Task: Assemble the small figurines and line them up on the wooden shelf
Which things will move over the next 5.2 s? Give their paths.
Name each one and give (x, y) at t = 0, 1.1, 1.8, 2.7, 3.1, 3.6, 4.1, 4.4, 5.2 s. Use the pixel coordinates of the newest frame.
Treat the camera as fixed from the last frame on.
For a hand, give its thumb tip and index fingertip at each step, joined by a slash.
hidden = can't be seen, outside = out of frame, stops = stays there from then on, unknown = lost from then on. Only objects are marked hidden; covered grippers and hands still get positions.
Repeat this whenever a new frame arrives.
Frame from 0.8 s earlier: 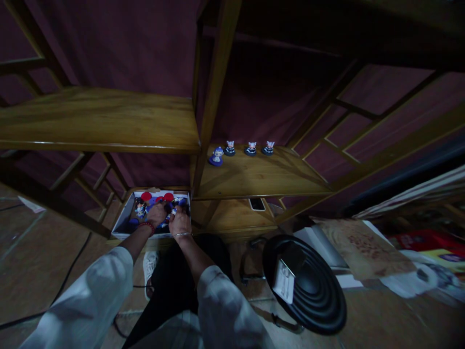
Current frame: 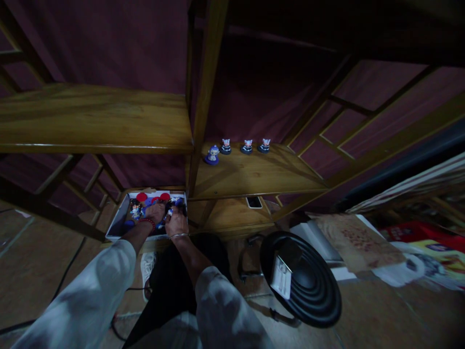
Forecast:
left hand: (166, 208)/(169, 206) (166, 212)/(166, 206) (162, 207)/(166, 201) (164, 210)/(163, 205) (161, 211)/(162, 204) (161, 210)/(164, 203) (162, 212)/(165, 206) (162, 212)/(166, 206) (164, 217)/(166, 208)

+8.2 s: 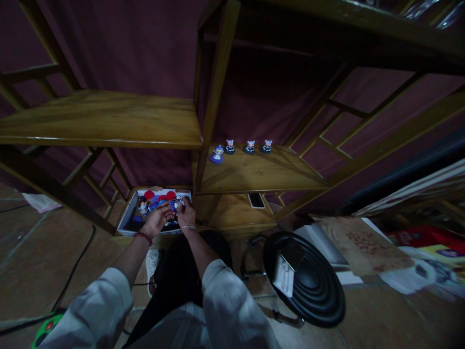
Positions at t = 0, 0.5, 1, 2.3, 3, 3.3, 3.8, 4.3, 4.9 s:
right hand: (181, 205)/(181, 197) (181, 205)/(179, 198) (180, 205)/(178, 198) (175, 207)/(177, 203) (175, 206)/(177, 205) (175, 208)/(176, 203) (176, 210)/(173, 204) stops

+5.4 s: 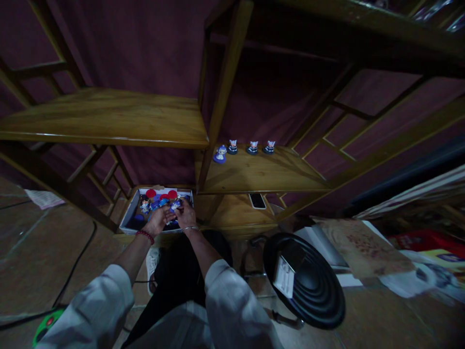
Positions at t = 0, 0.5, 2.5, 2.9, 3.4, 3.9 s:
left hand: (171, 209)/(171, 207) (172, 211)/(171, 206) (177, 214)/(176, 207) (178, 217)/(178, 211) (177, 219)/(180, 213) (177, 220)/(180, 215)
right hand: (176, 210)/(177, 199) (177, 208)/(176, 201) (179, 217)/(180, 202) (182, 218)/(182, 206) (180, 217)/(181, 212) (180, 218)/(181, 213)

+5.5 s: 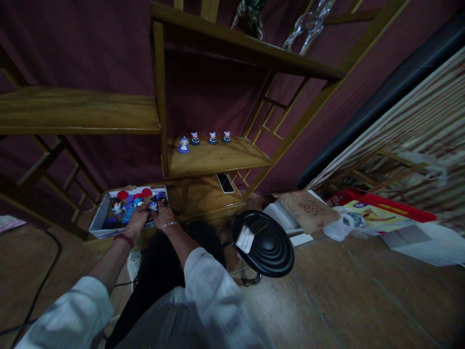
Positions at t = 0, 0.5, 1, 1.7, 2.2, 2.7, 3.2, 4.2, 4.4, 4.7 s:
right hand: (154, 212)/(155, 204) (154, 212)/(153, 201) (154, 208)/(156, 203) (152, 205)/(152, 198) (151, 208)/(150, 203) (152, 209)/(151, 202) (153, 205)/(152, 198) stops

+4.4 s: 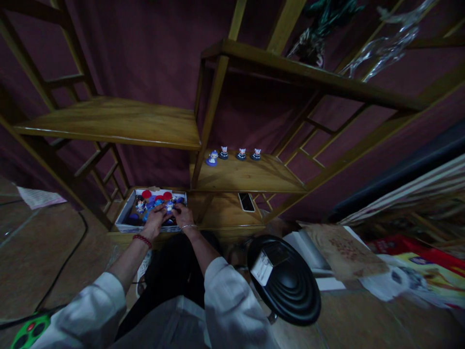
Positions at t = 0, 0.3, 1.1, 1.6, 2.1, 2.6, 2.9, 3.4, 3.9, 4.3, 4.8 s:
small white and purple figurine: (169, 207) (170, 205) (171, 204) (172, 201) (173, 201) (176, 203) (178, 205) (183, 207) (188, 208) (196, 207) (206, 204)
left hand: (167, 212)/(166, 207) (169, 213)/(169, 206) (169, 211)/(169, 202) (171, 209)/(169, 200) (170, 208)/(168, 203) (172, 211)/(170, 204) (175, 213)/(173, 204) (178, 214)/(177, 206) (184, 216)/(182, 207) (191, 215)/(190, 206) (201, 211)/(200, 201)
right hand: (172, 211)/(171, 206) (173, 209)/(172, 205) (172, 210)/(172, 203) (172, 205)/(172, 202) (171, 205)/(171, 198) (175, 207)/(174, 201) (177, 210)/(175, 203) (182, 211)/(180, 202) (187, 212)/(184, 203) (195, 211)/(192, 197) (204, 213)/(203, 196)

